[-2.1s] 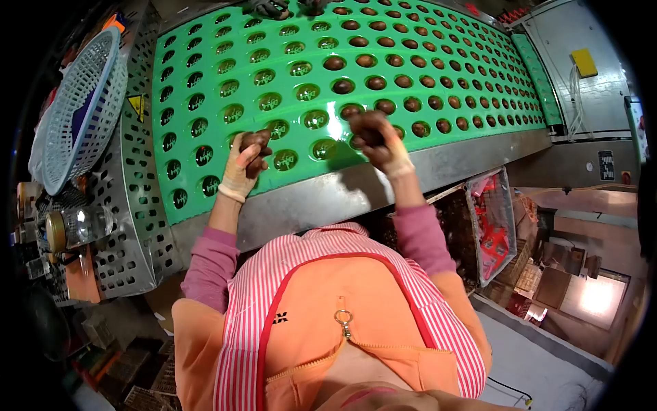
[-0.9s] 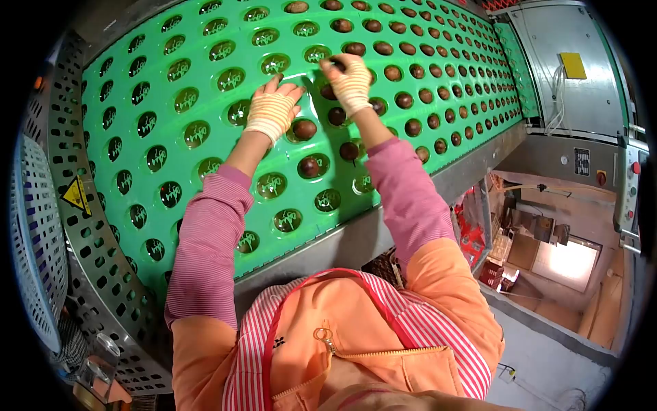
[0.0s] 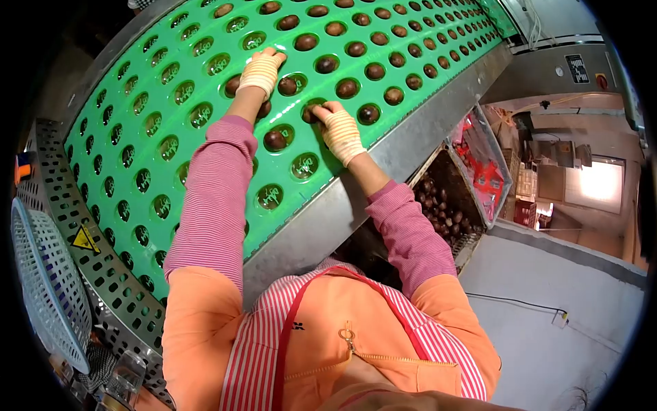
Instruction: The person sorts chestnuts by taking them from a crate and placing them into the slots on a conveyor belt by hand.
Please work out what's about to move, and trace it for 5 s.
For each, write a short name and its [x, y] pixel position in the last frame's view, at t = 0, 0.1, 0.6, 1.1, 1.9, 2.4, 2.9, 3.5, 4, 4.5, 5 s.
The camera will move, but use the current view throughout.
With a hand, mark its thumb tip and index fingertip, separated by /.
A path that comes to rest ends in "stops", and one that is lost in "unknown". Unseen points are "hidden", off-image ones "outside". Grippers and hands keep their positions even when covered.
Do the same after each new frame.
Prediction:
handful of brown chestnuts: [269, 59] [270, 58] [271, 142] [280, 80] [398, 136] hidden hidden hidden hidden hidden hidden
handful of brown chestnuts: hidden hidden hidden hidden hidden hidden hidden [411, 188] [400, 205] [211, 193] [173, 126]
handful of brown chestnuts: hidden hidden hidden hidden hidden hidden hidden [451, 219] [452, 194] [258, 153] [216, 97]
left hand: [270, 71]/[283, 54] [275, 70]/[286, 52] [277, 151]/[280, 140] [287, 91]/[292, 79] [409, 135]/[402, 133] [462, 185]/[459, 177] [416, 187]/[415, 182] [407, 194]/[410, 183] [411, 217]/[408, 199] [227, 200]/[201, 184] [182, 120]/[176, 113]
right hand: [319, 122]/[312, 109] [321, 120]/[317, 102] [424, 154]/[432, 142] [454, 272]/[461, 270] [455, 265]/[458, 264] [455, 264]/[454, 261] [460, 215]/[469, 211] [446, 219]/[452, 212] [456, 190]/[455, 176] [279, 161]/[255, 153] [214, 104]/[208, 90]

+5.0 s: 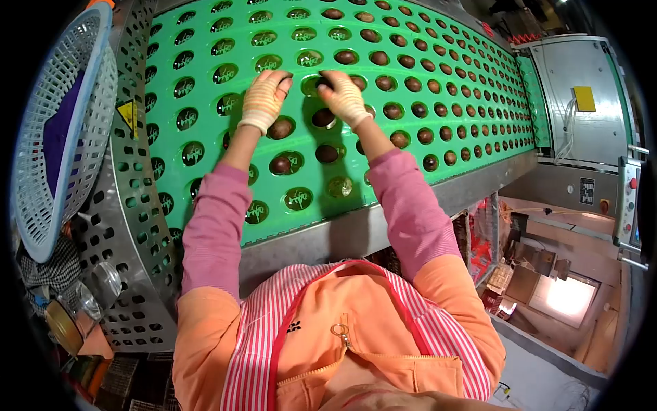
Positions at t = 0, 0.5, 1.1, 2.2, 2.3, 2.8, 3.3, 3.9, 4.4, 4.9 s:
handful of brown chestnuts: [279, 82] [323, 118] hidden hidden hidden hidden hidden hidden hidden hidden
handful of brown chestnuts: [325, 83] [330, 153] hidden hidden hidden hidden hidden hidden hidden hidden
handful of brown chestnuts: hidden hidden hidden hidden [409, 262] [450, 240] [341, 164] hidden hidden hidden
handful of brown chestnuts: hidden hidden hidden hidden hidden [425, 262] [444, 265] [272, 226] [235, 150] hidden
left hand: [292, 82]/[288, 73] [330, 132]/[335, 121] [337, 128]/[327, 98] [397, 274]/[400, 262] [401, 277]/[403, 266] [458, 247]/[450, 234] [355, 192]/[350, 172] [267, 252]/[262, 246] [253, 262]/[247, 256] [263, 238]/[259, 228]
right hand: [321, 87]/[321, 72] [327, 166]/[329, 151] [416, 242]/[422, 231] [425, 269]/[434, 260] [423, 267]/[428, 255] [418, 266]/[423, 257] [440, 267]/[444, 255] [272, 251]/[263, 219] [238, 173]/[222, 152] [353, 174]/[376, 153]

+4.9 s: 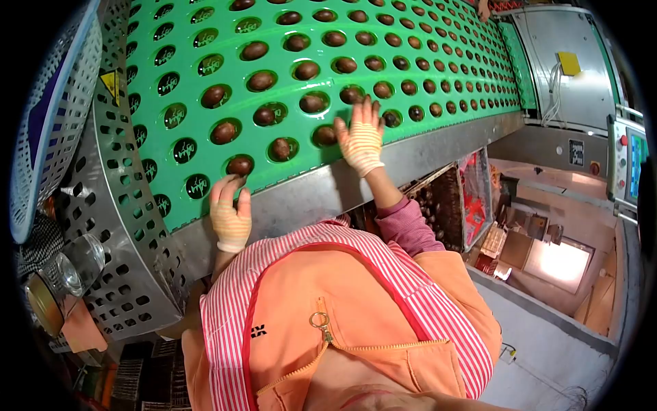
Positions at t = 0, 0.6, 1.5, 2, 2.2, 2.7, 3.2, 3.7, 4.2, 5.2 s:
handful of brown chestnuts: hidden hidden hidden hidden hidden [418, 200] [406, 203] [409, 204] [404, 211] [186, 178]
handful of brown chestnuts: hidden hidden hidden hidden hidden [422, 224] [411, 231] [419, 235] [439, 252] [367, 156]
left hand: [246, 189]/[241, 179] [281, 156]/[281, 144] [435, 205]/[441, 189] [409, 207]/[415, 200] [410, 206]/[418, 201] [410, 213]/[417, 202] [400, 215]/[399, 205] [400, 213]/[400, 204] [394, 221]/[395, 216] [198, 183]/[197, 174]
right hand: [335, 122]/[357, 99] [397, 183]/[408, 168] [429, 243]/[431, 240] [415, 226]/[417, 214] [418, 231]/[418, 216] [414, 231]/[418, 220] [407, 236]/[407, 229] [419, 228]/[417, 225] [451, 247]/[446, 241] [363, 163]/[357, 140]

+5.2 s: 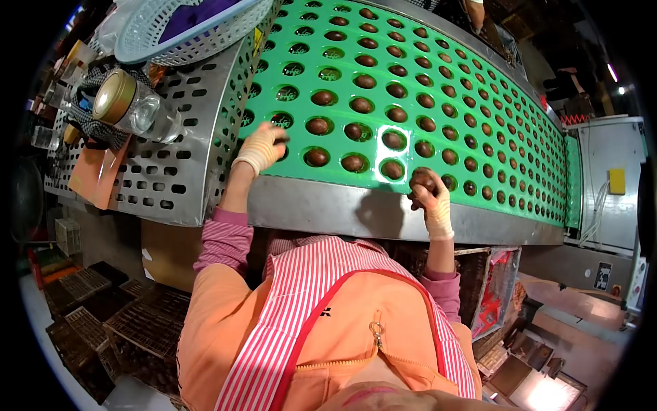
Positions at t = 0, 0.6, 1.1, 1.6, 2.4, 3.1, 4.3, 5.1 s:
handful of brown chestnuts: [275, 138] [263, 149] [265, 145] [283, 95] hidden hidden hidden hidden
handful of brown chestnuts: [422, 185] [283, 90] [313, 66] hidden hidden hidden hidden hidden
left hand: [282, 146]/[284, 140] [280, 163]/[269, 142] [279, 160]/[270, 141] [282, 98]/[285, 86] [421, 183]/[429, 157] [427, 232]/[438, 217] [427, 286]/[439, 275] [429, 302]/[440, 281]
right hand: [417, 187]/[418, 172] [271, 93]/[278, 91] [314, 79]/[306, 66] [395, 143]/[400, 129] [444, 275]/[449, 274] [438, 320]/[442, 326] [438, 298]/[431, 300] [449, 296]/[430, 294]

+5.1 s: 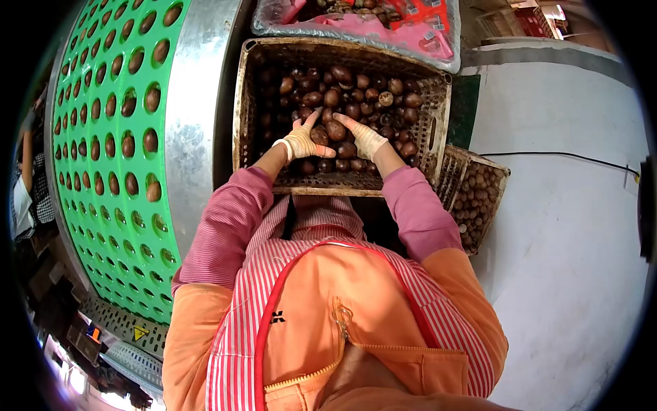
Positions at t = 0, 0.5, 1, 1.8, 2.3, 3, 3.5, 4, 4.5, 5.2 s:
double handful of brown chestnuts: [328, 134] [336, 132] [297, 110] [132, 228] hidden hidden hidden hidden hidden hidden
dark brown chestnut: hidden hidden hidden hidden [112, 199] [99, 176] [111, 195] hidden hidden hidden
brown chestnut: hidden hidden hidden hidden [144, 232] [138, 229] [167, 242] [149, 274] [116, 202] hidden
left hand: [333, 159]/[318, 108] [342, 146]/[329, 105] [311, 147]/[279, 74] [125, 254]/[121, 233] [104, 218]/[96, 215] [133, 239]/[122, 231] [170, 259]/[159, 247] [144, 281]/[138, 275] [121, 211]/[119, 202] [172, 259]/[164, 257]
right hand: [336, 113]/[339, 120] [345, 108]/[330, 119] [304, 74]/[278, 85] [128, 193]/[117, 184] [88, 191]/[77, 179] [104, 188]/[92, 174] [112, 204]/[102, 200] [133, 252]/[115, 248] [146, 227]/[130, 209] [164, 226]/[153, 212]

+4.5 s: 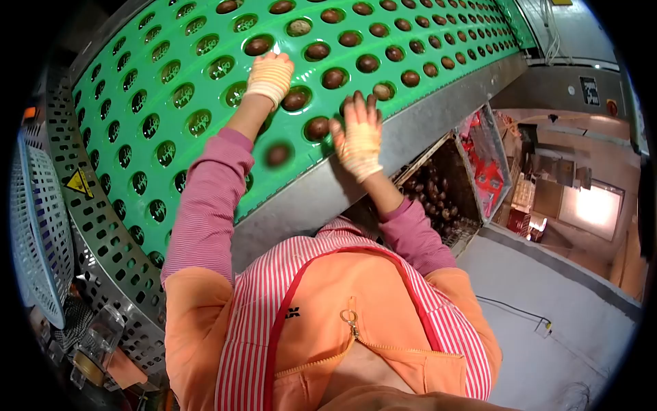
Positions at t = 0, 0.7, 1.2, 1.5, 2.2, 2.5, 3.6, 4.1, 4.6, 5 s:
handful of brown chestnuts: hidden hidden hidden hidden hidden [398, 185] [440, 196] [217, 173] [174, 110] [177, 86]
handful of brown chestnuts: hidden hidden hidden hidden hidden [416, 194] [434, 211] [338, 131] [226, 63] [250, 81]
left hand: [281, 74]/[286, 68] [263, 168]/[254, 156] [366, 231]/[368, 225] [356, 214]/[355, 203] [416, 190]/[417, 178] [396, 210]/[395, 193] [452, 200]/[447, 193] [223, 160]/[219, 151] [190, 106]/[182, 98] [189, 88]/[190, 76]
right hand: [329, 123]/[346, 98] [354, 147]/[361, 129] [456, 207]/[458, 200] [460, 226]/[462, 219] [428, 221]/[431, 207] [406, 200]/[408, 190] [437, 205]/[435, 196] [326, 140]/[328, 110] [229, 80]/[214, 63] [238, 82]/[239, 76]

